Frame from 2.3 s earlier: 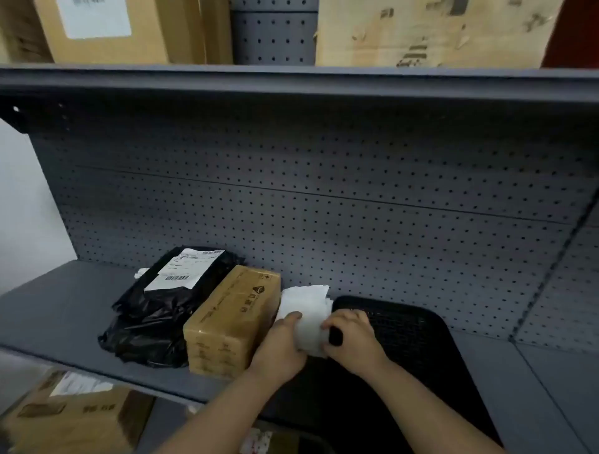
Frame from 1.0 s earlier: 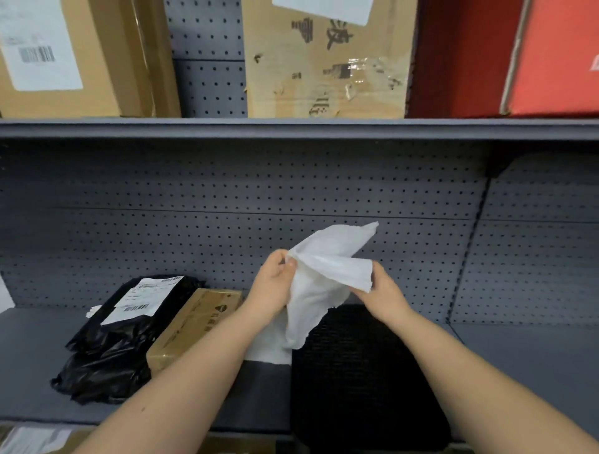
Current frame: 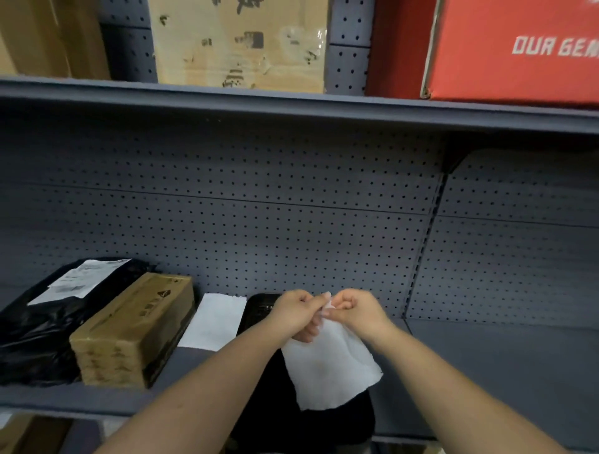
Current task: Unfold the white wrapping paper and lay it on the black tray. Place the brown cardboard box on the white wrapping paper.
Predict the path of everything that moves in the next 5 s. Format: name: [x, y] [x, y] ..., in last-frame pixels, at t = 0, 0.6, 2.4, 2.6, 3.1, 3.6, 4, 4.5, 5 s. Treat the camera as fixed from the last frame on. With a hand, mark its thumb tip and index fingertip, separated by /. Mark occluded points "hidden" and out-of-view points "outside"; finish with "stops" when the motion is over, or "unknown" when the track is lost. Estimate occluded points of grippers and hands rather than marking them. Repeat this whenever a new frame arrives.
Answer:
white wrapping paper: [329, 365] [324, 362] hidden hidden [300, 377] [292, 373] stops
brown cardboard box: [133, 328] [133, 328] [133, 328] [133, 328] [133, 328] [133, 328] [133, 328] [150, 330] [141, 329]
left hand: [330, 293]/[319, 309] [318, 301]/[315, 307] unknown
right hand: [319, 315]/[330, 312] [306, 317]/[320, 311] unknown

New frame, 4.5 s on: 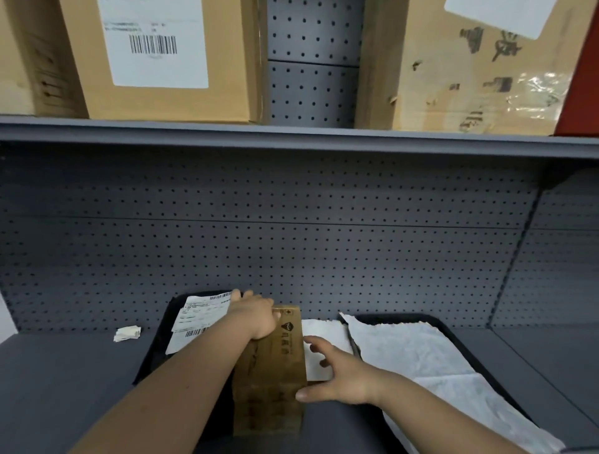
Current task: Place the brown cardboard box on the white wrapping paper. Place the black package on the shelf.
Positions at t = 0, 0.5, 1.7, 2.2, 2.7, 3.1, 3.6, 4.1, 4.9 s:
brown cardboard box: [270, 367] [273, 367] [420, 336] [430, 357] [426, 368] stops
left hand: [278, 310]/[267, 301] [284, 311]/[275, 301] [419, 282]/[401, 268] [434, 309]/[416, 293] [432, 322]/[415, 304] [430, 323]/[408, 300] [406, 325]/[379, 294] [298, 321]/[278, 288] [171, 333]/[172, 298]
right hand: [295, 396]/[301, 334] [288, 407]/[294, 334] [476, 370]/[445, 300] [488, 391]/[458, 321] [484, 402]/[454, 332] [495, 395]/[459, 325] [480, 347]/[445, 288] [363, 341]/[345, 280] [210, 350]/[233, 294]

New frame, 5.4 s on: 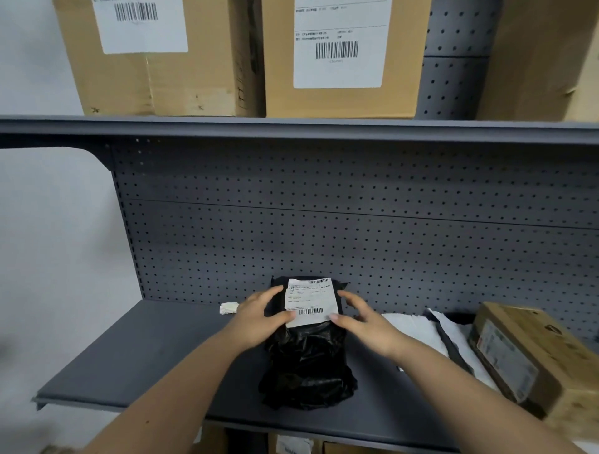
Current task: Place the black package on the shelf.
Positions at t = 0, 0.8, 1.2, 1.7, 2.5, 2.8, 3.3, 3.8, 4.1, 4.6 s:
bulky black package with label: [309, 337] [309, 340] [310, 340] [312, 333] [442, 314] [525, 318] outside outside outside outside
left hand: [296, 311]/[282, 284] [309, 316]/[297, 286] [313, 323]/[302, 289] [318, 312]/[309, 283] [465, 296]/[442, 262] [571, 298]/[525, 261] outside outside outside outside
right hand: [329, 313]/[336, 288] [319, 321]/[328, 291] [317, 328]/[325, 294] [321, 319]/[330, 283] [467, 304]/[467, 267] [569, 306]/[553, 265] outside outside outside outside

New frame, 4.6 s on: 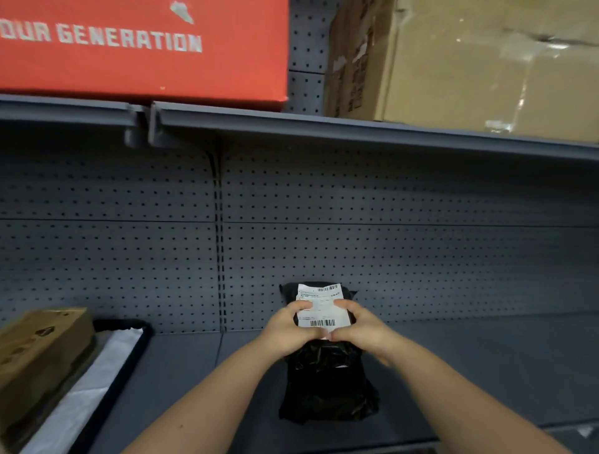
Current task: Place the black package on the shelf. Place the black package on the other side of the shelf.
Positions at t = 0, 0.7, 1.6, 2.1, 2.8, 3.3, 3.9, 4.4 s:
bulky black package with label: [325, 351] [430, 342] [452, 352] [461, 358] [450, 352] stops
left hand: [326, 330]/[313, 302] [429, 325]/[406, 300] [452, 340]/[427, 315] [463, 350]/[434, 324] [408, 327]/[376, 299] [201, 345]/[180, 309] [6, 308]/outside outside
right hand: [329, 340]/[333, 302] [434, 332]/[425, 300] [462, 345]/[444, 314] [473, 355]/[455, 319] [423, 323]/[411, 284] [234, 341]/[247, 288] [35, 312]/[70, 264] outside

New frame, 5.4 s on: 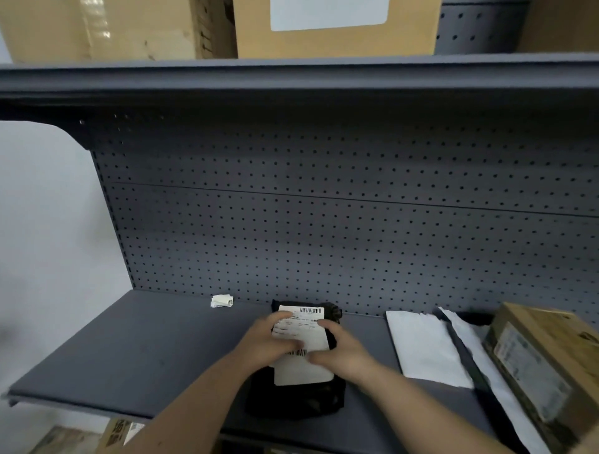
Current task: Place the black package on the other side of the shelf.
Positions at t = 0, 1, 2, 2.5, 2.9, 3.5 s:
flat black package with label: [299, 358] [372, 315] outside outside outside outside
left hand: [303, 343]/[295, 313] [381, 303]/[370, 271] outside outside outside outside
right hand: [306, 355]/[317, 318] [384, 312]/[394, 276] outside outside outside outside

